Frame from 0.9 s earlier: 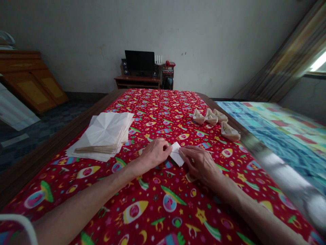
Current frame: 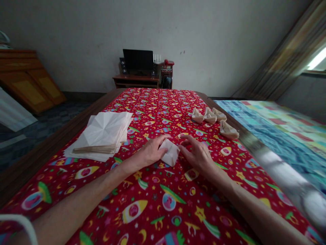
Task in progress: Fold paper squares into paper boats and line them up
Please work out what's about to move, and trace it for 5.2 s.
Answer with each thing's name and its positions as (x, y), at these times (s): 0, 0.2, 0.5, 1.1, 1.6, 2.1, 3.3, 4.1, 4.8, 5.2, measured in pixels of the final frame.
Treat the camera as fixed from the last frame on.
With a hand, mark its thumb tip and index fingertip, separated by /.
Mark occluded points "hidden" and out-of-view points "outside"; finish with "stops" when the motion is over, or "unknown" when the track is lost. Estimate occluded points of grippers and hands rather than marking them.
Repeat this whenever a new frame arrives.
white folded paper boat: (170, 152) (170, 155) (171, 154) (170, 153) (169, 154) (168, 150) (167, 149) (169, 148) (167, 146) (167, 149)
left hand: (167, 148)/(172, 138) (167, 150)/(172, 137) (166, 157)/(169, 159) (162, 165)/(173, 168) (163, 162)/(163, 163) (162, 158)/(162, 159) (160, 152)/(157, 155) (166, 158)/(171, 147) (167, 164)/(173, 153) (158, 161)/(163, 152)
right hand: (180, 147)/(179, 142) (178, 150)/(177, 150) (178, 150)/(176, 151) (180, 157)/(175, 159) (182, 162)/(174, 159) (177, 155)/(174, 157) (174, 147)/(178, 152) (174, 148)/(177, 150) (179, 162)/(165, 154) (185, 167)/(173, 155)

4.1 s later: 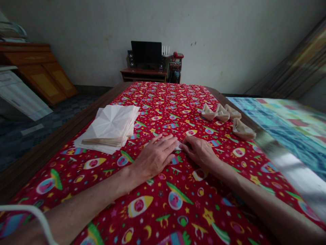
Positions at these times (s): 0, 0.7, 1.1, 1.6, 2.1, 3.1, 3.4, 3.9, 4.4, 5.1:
white folded paper boat: (177, 145) (174, 143) (174, 145) (171, 145) (172, 141) (175, 140) (178, 145) (175, 145) (178, 148) (185, 152)
left hand: (173, 155)/(179, 144) (174, 162)/(180, 151) (165, 158)/(170, 148) (161, 149)/(167, 144) (166, 147)/(169, 138) (172, 143)/(177, 133) (173, 145)/(180, 136) (173, 145)/(174, 147) (173, 148)/(178, 139) (175, 148)/(179, 147)
right hand: (182, 145)/(185, 148) (186, 161)/(173, 150) (193, 165)/(180, 153) (177, 148)/(178, 148) (179, 146)/(177, 146) (179, 144)/(180, 148) (181, 145)/(181, 144) (181, 146)/(178, 146) (186, 146)/(182, 146) (181, 151)/(182, 149)

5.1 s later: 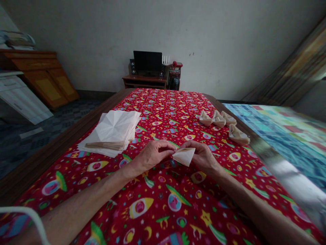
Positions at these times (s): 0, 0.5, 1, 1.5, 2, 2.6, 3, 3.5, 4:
white folded paper boat: (184, 156) (181, 157) (180, 157) (180, 160) (179, 163) (182, 152) (179, 158) stops
left hand: (174, 152)/(178, 151) (173, 154)/(175, 156) (174, 154)/(175, 156) (172, 157)/(175, 158) (170, 161)/(174, 164) (179, 156)/(178, 143) (175, 157)/(178, 157) (174, 158)/(173, 161) (174, 155)/(171, 158)
right hand: (180, 155)/(181, 153) (182, 154)/(181, 155) (179, 155)/(179, 156) (176, 161)/(177, 158) (177, 161)/(178, 161) (186, 150)/(184, 153) (187, 161)/(179, 158) (186, 157)/(185, 160) (185, 154)/(185, 158)

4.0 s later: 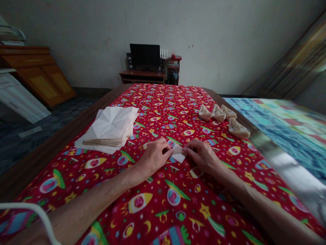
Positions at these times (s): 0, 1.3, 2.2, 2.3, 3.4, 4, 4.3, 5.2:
white folded paper boat: (178, 153) (179, 145) (173, 150) (173, 151) stops
left hand: (173, 150)/(170, 154) (173, 149)/(166, 151) (168, 147)/(166, 150) (170, 149)/(168, 152) (168, 149)/(166, 153) (170, 149)/(164, 152) (170, 150)/(164, 152) (168, 150)/(161, 150)

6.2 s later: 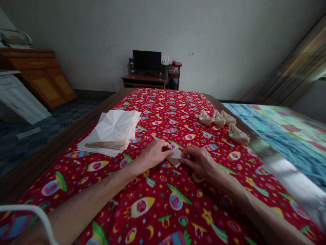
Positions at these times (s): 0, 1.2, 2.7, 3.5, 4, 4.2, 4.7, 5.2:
white folded paper boat: (175, 157) (180, 150) (181, 153) (176, 154) (174, 152) (176, 151) (178, 151) (174, 146)
left hand: (173, 151)/(171, 153) (172, 142)/(171, 147) (157, 165)/(178, 153) (150, 162)/(168, 157) (163, 149)/(168, 145) (164, 148)/(168, 145) (168, 147)/(171, 145) (170, 144)/(162, 129)
right hand: (182, 160)/(184, 161) (191, 144)/(191, 149) (191, 154)/(184, 147) (190, 171)/(182, 158) (185, 158)/(185, 156) (188, 155)/(185, 150) (190, 152)/(190, 156) (188, 153)/(185, 158)

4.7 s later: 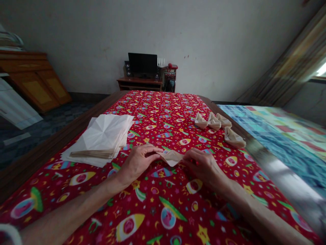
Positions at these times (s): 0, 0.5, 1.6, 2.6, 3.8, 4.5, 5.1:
white folded paper boat: (171, 158) (167, 153) (171, 173) (170, 174) (236, 129) (238, 131) (238, 132)
left hand: (161, 154)/(164, 152) (163, 151)/(155, 134) (167, 167)/(172, 148) (173, 163)/(168, 144) (169, 168)/(174, 161) (168, 169)/(174, 166) (197, 150)/(209, 152)
right hand: (184, 159)/(185, 164) (182, 161)/(179, 166) (178, 169)/(179, 173) (179, 167)/(179, 161) (247, 127)/(245, 128) (245, 131)/(243, 134) (245, 135)/(244, 138)

